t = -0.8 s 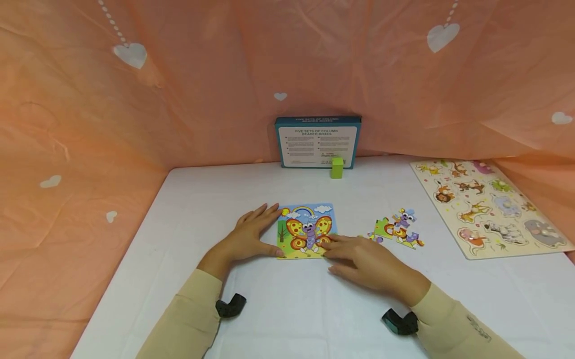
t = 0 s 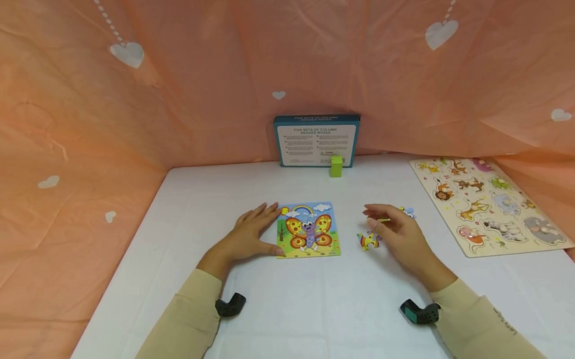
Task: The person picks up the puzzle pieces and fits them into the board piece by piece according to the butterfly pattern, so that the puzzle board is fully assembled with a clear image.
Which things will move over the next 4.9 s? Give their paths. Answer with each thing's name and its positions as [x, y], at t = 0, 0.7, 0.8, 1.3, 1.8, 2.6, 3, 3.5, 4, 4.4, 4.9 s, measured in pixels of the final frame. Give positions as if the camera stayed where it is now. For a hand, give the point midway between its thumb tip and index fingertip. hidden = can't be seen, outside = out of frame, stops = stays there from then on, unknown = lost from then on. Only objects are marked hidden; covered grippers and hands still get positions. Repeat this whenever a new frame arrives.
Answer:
green puzzle piece with tree: [382, 226] [382, 226] [382, 226] [382, 225] [382, 223] [355, 232] [324, 239] [298, 240] [290, 240] stops
right hand: [364, 215] [401, 193] [404, 192] [380, 220] [379, 221] [352, 226] [323, 237] [299, 239] [292, 240] stops

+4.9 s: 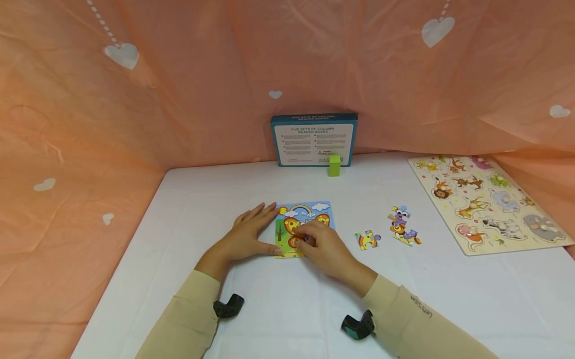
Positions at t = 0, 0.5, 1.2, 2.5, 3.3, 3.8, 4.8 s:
butterfly face puzzle piece: [401, 213] [401, 213] [401, 213] [404, 213] [357, 215] [308, 219] [298, 224]
right hand: [290, 239] [312, 217] [321, 225] [398, 214] [360, 220] [308, 226] [298, 234]

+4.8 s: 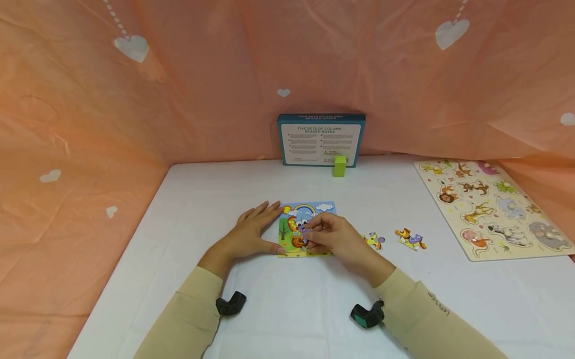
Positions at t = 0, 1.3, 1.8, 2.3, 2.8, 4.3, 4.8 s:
right hand: [303, 234] [309, 231] [311, 221] [308, 218] [304, 238] [369, 209] [371, 224]

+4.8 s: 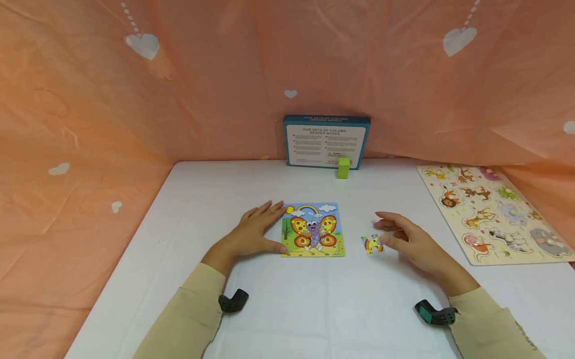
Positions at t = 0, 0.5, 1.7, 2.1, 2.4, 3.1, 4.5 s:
yellow wing puzzle piece: [374, 243] [372, 244] [364, 234] [353, 228] [344, 223] [330, 223] [328, 223]
right hand: [374, 225] [368, 248] [365, 239] [346, 234] [340, 224] [328, 219] [337, 229]

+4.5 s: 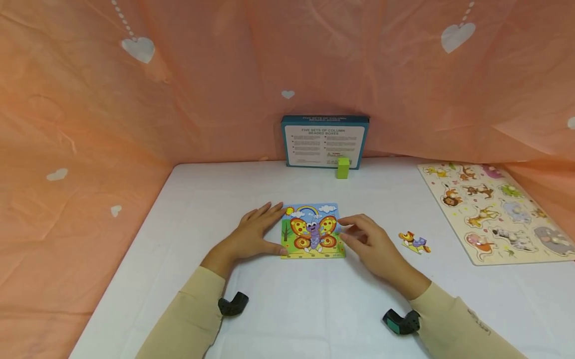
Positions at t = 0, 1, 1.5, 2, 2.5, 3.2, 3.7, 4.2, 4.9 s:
butterfly lower body puzzle piece: [414, 242] [414, 242] [414, 240] [387, 243] [347, 246] [314, 243] stops
right hand: [336, 230] [419, 210] [408, 241] [384, 239] [349, 243] [318, 240] [317, 238] [319, 237] [314, 245]

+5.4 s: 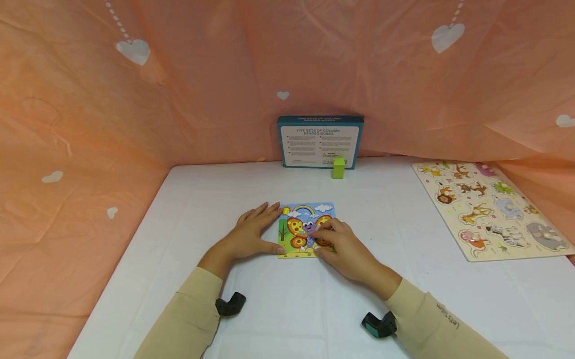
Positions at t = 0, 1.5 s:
right hand: [309, 244] [303, 262]

